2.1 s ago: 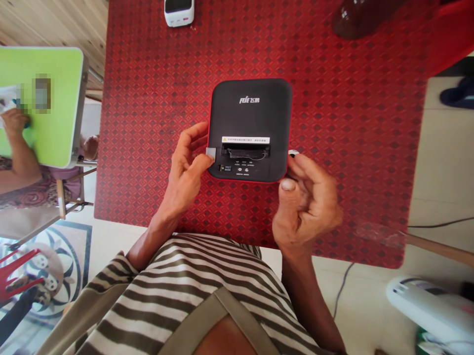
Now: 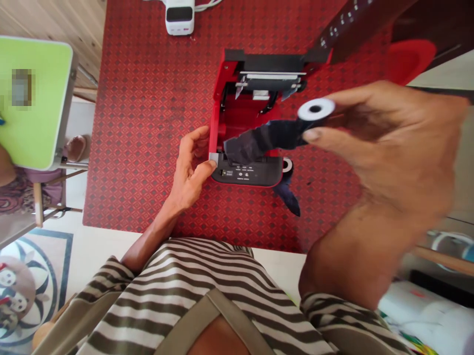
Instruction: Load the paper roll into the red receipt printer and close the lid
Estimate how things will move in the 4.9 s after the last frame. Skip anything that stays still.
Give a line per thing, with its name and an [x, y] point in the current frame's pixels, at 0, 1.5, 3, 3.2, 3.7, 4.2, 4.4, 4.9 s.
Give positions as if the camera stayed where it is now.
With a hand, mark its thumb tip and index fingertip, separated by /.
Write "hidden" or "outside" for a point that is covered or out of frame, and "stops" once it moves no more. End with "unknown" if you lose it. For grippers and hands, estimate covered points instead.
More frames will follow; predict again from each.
black paper roll with white end: [311, 118] [311, 130] stops
black paper roll with white end: [286, 167] [286, 167] [245, 130] [239, 132] [236, 137] [235, 135] [240, 133] [240, 139]
left hand: [214, 165]/[207, 131] [212, 164]/[209, 129] [221, 161]/[232, 152] [222, 161]/[236, 153] [231, 157]/[234, 153] [229, 152]/[236, 152] [233, 153]/[239, 153] [235, 163]/[241, 165]
right hand: [289, 131]/[299, 113] [282, 147]/[304, 109] [248, 140]/[232, 134] [243, 135]/[227, 137] [236, 134]/[227, 140] [238, 130]/[224, 132] [251, 151]/[224, 149] [260, 170]/[239, 166]

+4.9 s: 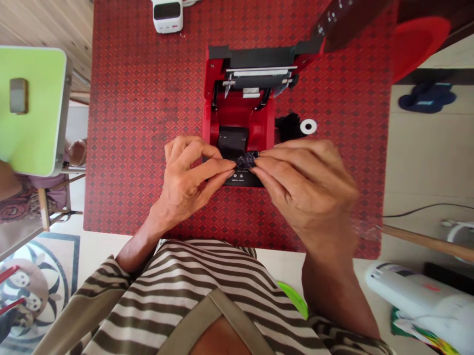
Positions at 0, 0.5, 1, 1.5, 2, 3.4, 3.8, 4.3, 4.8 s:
red and black receipt printer with hinged lid: [241, 120] [241, 120] [241, 120] [241, 120] [242, 129] [242, 137] stops
left hand: [228, 165]/[234, 167] [225, 167]/[233, 170] [228, 165]/[236, 167] [230, 163]/[236, 164] [230, 168]/[235, 169] [209, 148]/[195, 114] [205, 154]/[202, 123] [208, 165]/[204, 129] [206, 157]/[202, 130]
right hand: [255, 171]/[233, 168] [251, 127]/[237, 138] [224, 133]/[225, 144] [236, 138]/[228, 144] [276, 86]/[262, 77] [258, 167]/[242, 148] [279, 173]/[279, 142] [268, 190]/[269, 159] [262, 192]/[264, 162]

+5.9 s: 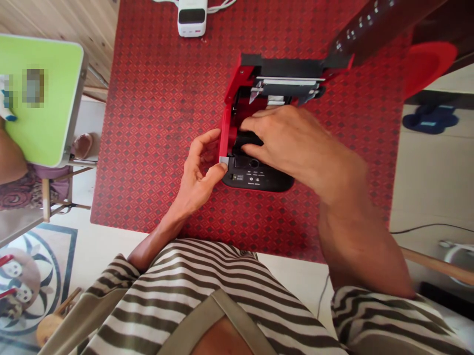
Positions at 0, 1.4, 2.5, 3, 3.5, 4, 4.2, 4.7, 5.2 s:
black paper roll with white end: [318, 136] [318, 136] [387, 148] [257, 138] [249, 136] [244, 139] [245, 138] [255, 142] [252, 142]
black paper roll with white end: [249, 138] [297, 171] stops
left hand: [227, 167]/[221, 133] [221, 164]/[214, 130] [225, 197]/[220, 133] [257, 219]/[245, 157] [251, 185]/[247, 163] [239, 166]/[243, 159] [237, 163]/[242, 160] [247, 166]/[250, 162] [240, 176]/[247, 172]
right hand: [239, 141]/[238, 142] [313, 154]/[326, 144] [316, 173]/[318, 140] [256, 143]/[241, 139] [253, 137]/[240, 142] [240, 135]/[242, 145] [245, 135]/[240, 143] [269, 161]/[248, 161] [333, 79]/[351, 3]

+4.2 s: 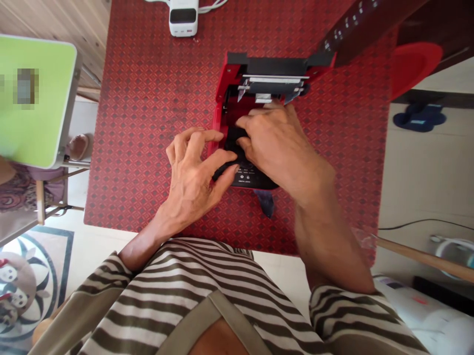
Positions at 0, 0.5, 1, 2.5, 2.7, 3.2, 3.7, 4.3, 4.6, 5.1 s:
red and black receipt printer with hinged lid: [250, 123] [250, 123] [250, 123] [247, 139] [249, 140] [250, 139] [250, 139] [250, 131] [251, 127] [251, 126]
left hand: [229, 162]/[233, 158] [237, 164]/[240, 161] [231, 175]/[238, 170] [220, 145]/[209, 115] [213, 150]/[207, 125] [217, 161]/[214, 137] [214, 161]/[215, 138] [213, 160]/[213, 137] [214, 159]/[213, 137] [197, 145]/[210, 136]
right hand: [237, 134]/[233, 142] [259, 160]/[238, 160] [312, 78]/[328, 6] [262, 173]/[249, 149] [269, 181]/[264, 146] [281, 190]/[291, 159] [283, 190]/[303, 156] [284, 192]/[305, 161] [287, 186]/[294, 161] [237, 140]/[233, 140]

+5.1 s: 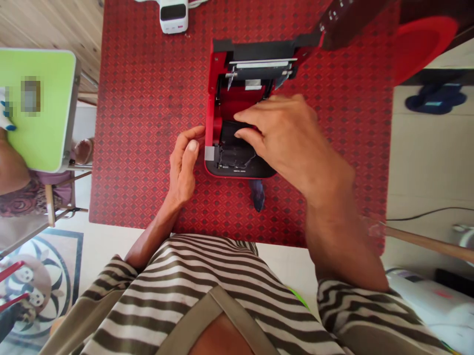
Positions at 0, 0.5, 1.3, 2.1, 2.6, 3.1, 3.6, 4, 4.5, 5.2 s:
black paper roll with white end: [236, 132] [236, 129] [302, 104] [286, 111] stops
black paper roll with white end: [285, 156] [285, 156] [285, 156] [283, 157] [363, 142] [240, 122] [227, 124] [227, 127] [227, 117] [234, 122]
left hand: [191, 139]/[205, 130] [191, 141]/[205, 132] [190, 139]/[204, 131] [188, 141]/[207, 131] [221, 172]/[204, 126] [234, 181]/[232, 152] [214, 148]/[224, 143] [220, 144]/[223, 142] [222, 143]/[231, 138] [235, 152]/[243, 153]
right hand: [233, 133]/[229, 132] [229, 133]/[233, 132] [282, 113]/[292, 106] [271, 169]/[268, 150] [325, 162]/[310, 141] [251, 135]/[240, 126] [249, 125]/[234, 130] [243, 126]/[232, 134] [250, 141]/[219, 140] [263, 158]/[239, 159]

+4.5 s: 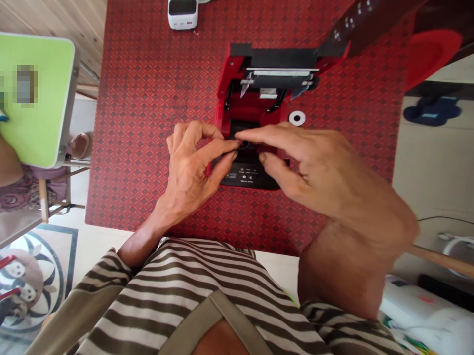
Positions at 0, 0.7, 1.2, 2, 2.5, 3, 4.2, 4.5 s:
red and black receipt printer with hinged lid: [255, 118] [255, 118] [254, 127] [255, 136] [251, 137] [253, 138] [252, 120] [256, 119]
left hand: [229, 150]/[239, 145] [242, 161]/[251, 162] [241, 169]/[250, 171] [234, 155]/[227, 120] [224, 148]/[208, 118] [222, 158]/[217, 134] [219, 160]/[212, 134] [220, 162]/[213, 134]
right hand: [259, 150]/[226, 147] [271, 168]/[247, 169] [296, 76]/[271, 71] [269, 166]/[251, 151] [264, 171]/[249, 150] [278, 183]/[292, 151] [256, 137]/[241, 136] [231, 132]/[231, 132]

